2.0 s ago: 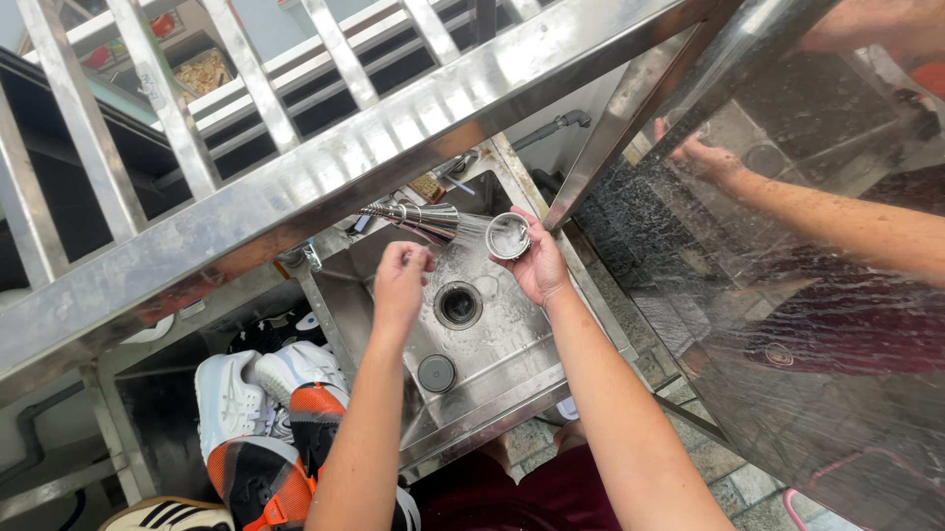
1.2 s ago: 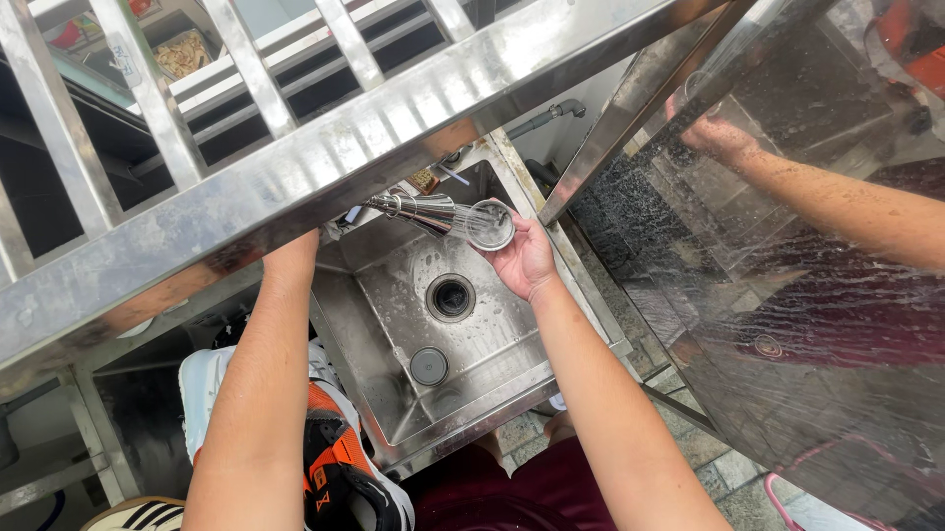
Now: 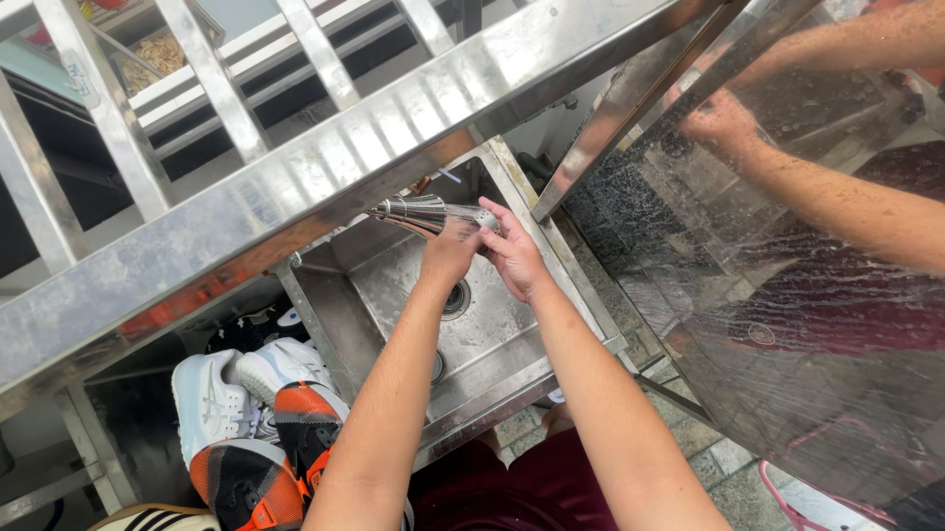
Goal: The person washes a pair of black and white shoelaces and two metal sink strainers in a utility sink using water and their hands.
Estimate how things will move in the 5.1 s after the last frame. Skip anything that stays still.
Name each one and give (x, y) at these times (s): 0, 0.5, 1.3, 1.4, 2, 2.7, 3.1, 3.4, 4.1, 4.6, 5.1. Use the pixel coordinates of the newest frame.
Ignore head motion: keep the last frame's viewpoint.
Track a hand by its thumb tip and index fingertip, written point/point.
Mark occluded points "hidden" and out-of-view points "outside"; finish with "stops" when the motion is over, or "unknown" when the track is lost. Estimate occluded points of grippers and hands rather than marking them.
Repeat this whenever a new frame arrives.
perforated metal strainer basket: (481, 226) (481, 228) (490, 222) (487, 222) (496, 225) (491, 230) (490, 228) (486, 229) (486, 232) (482, 237) (521, 240)
left hand: (481, 233)/(473, 222) (477, 228)/(481, 222) (484, 230)/(479, 223) (478, 227)/(476, 223) (455, 220)/(459, 217) (461, 224)/(466, 226) (457, 233)/(454, 225) (474, 236)/(476, 226) (466, 244)/(468, 248) (370, 244)/(363, 254) (299, 508)/(301, 456)
right hand: (482, 232)/(479, 201) (471, 251)/(481, 205) (475, 240)/(493, 189) (473, 240)/(492, 188) (477, 252)/(502, 198) (475, 253)/(501, 211) (504, 215)/(495, 203) (510, 206)/(479, 204) (491, 223)/(480, 199) (500, 222)/(484, 212) (520, 232)/(526, 215)

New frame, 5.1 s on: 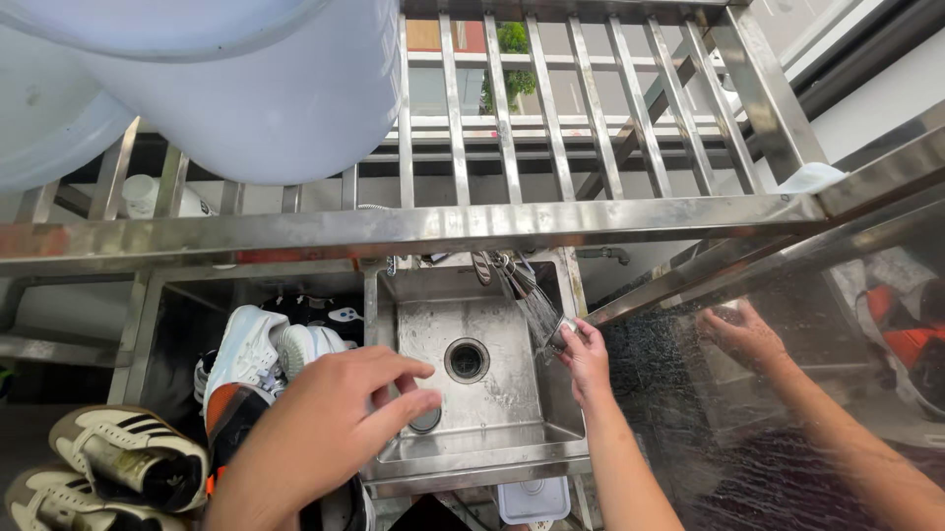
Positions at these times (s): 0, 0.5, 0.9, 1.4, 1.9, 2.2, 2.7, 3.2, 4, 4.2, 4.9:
perforated metal strainer basket: (563, 335) (552, 347) (552, 350) (535, 321) (533, 316) (522, 316) (540, 318) (531, 354) (520, 353) (509, 357) (503, 369)
left hand: (425, 403)/(418, 380) outside outside (487, 344)/(496, 342) (521, 313)/(511, 298) (515, 308)/(507, 306) (491, 291)/(493, 294) (455, 390)/(447, 378) (464, 354)/(468, 351) (472, 354)/(470, 359) (468, 354)/(463, 362)
right hand: (566, 328)/(573, 319) (556, 343)/(562, 333) (559, 341)/(563, 332) (561, 316)/(542, 311) (557, 310)/(543, 295) (534, 316)/(535, 289) (567, 308)/(552, 290) (542, 343)/(534, 341) (530, 344)/(533, 350) (519, 349)/(522, 355) (513, 359)/(517, 364)

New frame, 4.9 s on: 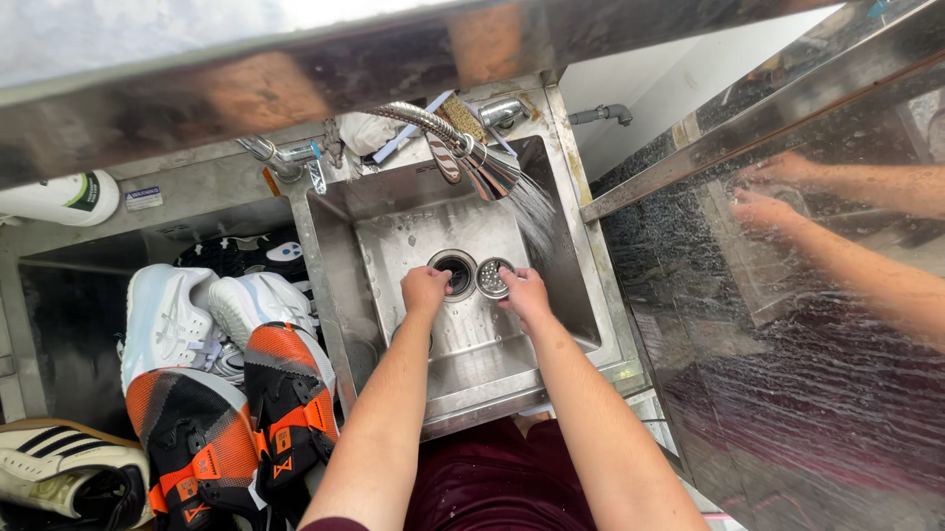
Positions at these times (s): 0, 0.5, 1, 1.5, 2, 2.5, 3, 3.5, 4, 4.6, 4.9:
perforated metal strainer basket: (495, 277) (517, 267) (519, 284) (522, 274) (453, 276) (446, 275) stops
round metal and rubber drain stopper: (412, 341) (412, 341) (412, 341) (412, 341) (412, 341) (412, 341) (412, 341) (411, 349) (390, 356) (399, 366) (402, 355)
chrome faucet sprayer with flexible neck: (492, 173) (492, 173) (492, 173) (492, 173) (492, 173) (492, 173) (450, 208) (399, 206) (370, 239) (367, 291) (414, 283)
left hand: (450, 270)/(446, 280) (451, 280)/(452, 271) (495, 239)/(493, 239) (533, 236)/(520, 242) (448, 277)/(430, 266) (436, 277)/(437, 265) (431, 305)/(415, 282) (422, 348)/(418, 335) (411, 354)/(400, 341) (416, 336)/(398, 328) (423, 351)/(403, 337)
right hand: (504, 267)/(510, 270) (527, 259)/(525, 267) (528, 273)/(522, 282) (532, 268)/(527, 275) (525, 266)/(538, 252) (512, 200)/(537, 131) (450, 221)/(444, 183) (391, 226)/(393, 191) (354, 261)/(358, 221) (345, 314)/(371, 299) (401, 318)/(438, 301)

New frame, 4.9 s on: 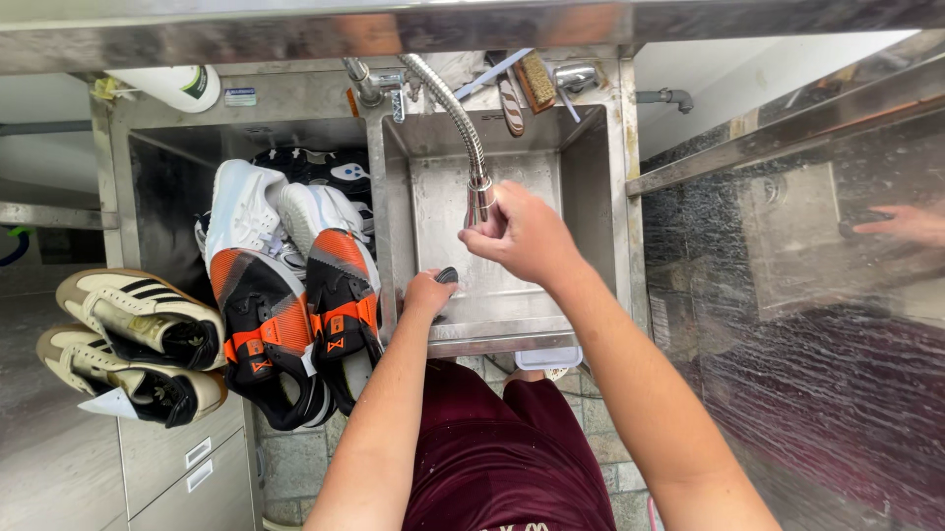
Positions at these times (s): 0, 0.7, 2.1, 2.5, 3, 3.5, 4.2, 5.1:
round metal and rubber drain stopper: (444, 279) (450, 275) (450, 279) (451, 280) (446, 277) (445, 278) (445, 280) (469, 276)
chrome faucet sprayer with flexible neck: (481, 209) (558, 123) (473, 126) (461, 143) (442, 218) (500, 195) (547, 134) (527, 137)
left hand: (454, 286)/(437, 270) (455, 287)/(447, 273) (454, 291)/(449, 282) (448, 295)/(449, 282) (455, 285)/(435, 273) (452, 289)/(434, 276) (451, 288)/(439, 276) (521, 207)/(509, 179)
right hand: (466, 236)/(498, 228) (541, 156)/(565, 133) (460, 134)/(462, 125) (455, 144)/(454, 135) (436, 206)/(438, 200) (503, 215)/(497, 184) (562, 162)/(588, 106) (613, 297)/(647, 275)

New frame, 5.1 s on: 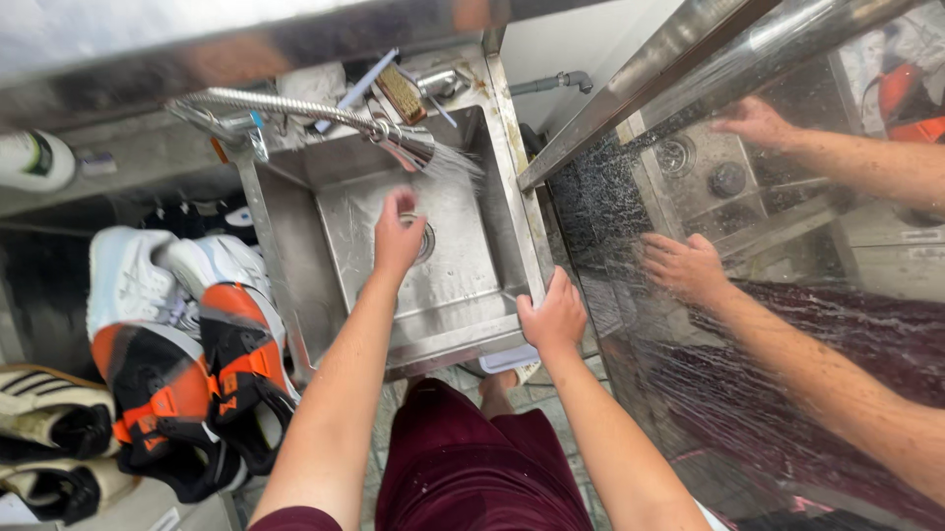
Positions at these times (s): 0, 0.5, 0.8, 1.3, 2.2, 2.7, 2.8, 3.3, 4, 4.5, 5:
chrome faucet sprayer with flexible neck: (412, 149) (400, 147) (390, 196) (321, 280) (321, 231) (349, 195) (358, 180) (386, 176) (412, 159) (405, 172) (404, 172)
left hand: (423, 220)/(404, 194) (424, 152)/(392, 142) (405, 192)/(389, 196) (344, 284)/(317, 263) (342, 232)/(312, 209) (373, 201)/(343, 179) (379, 184)/(351, 164) (403, 183)/(382, 182) (432, 163)/(413, 169) (419, 182)/(395, 174) (443, 244)/(460, 212)

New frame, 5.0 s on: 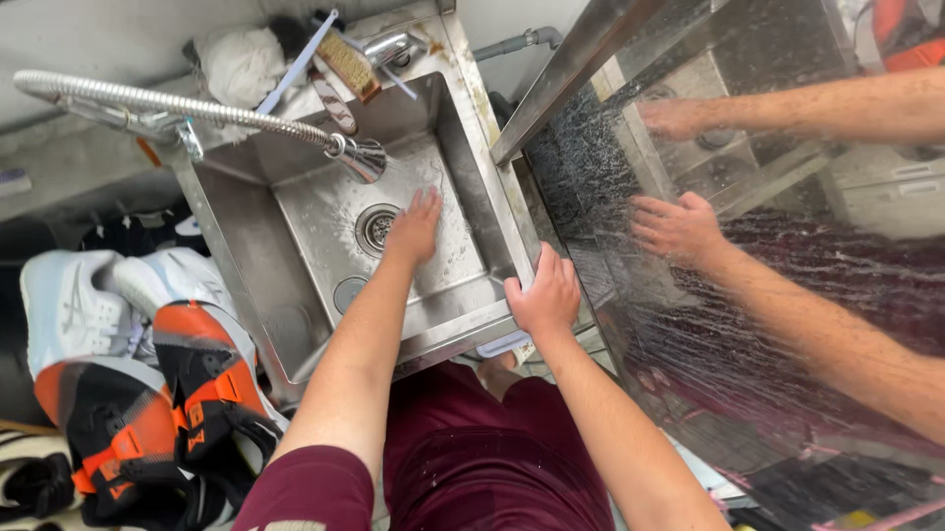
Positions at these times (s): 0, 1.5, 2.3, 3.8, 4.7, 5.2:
round metal and rubber drain stopper: (350, 295) (350, 295) (354, 295) (413, 192) (380, 219) (383, 214)
left hand: (420, 231)/(434, 194) (428, 288)/(444, 283) (383, 292)/(360, 264) (418, 173)/(419, 176) (361, 236)/(357, 221) (386, 242)/(387, 211)

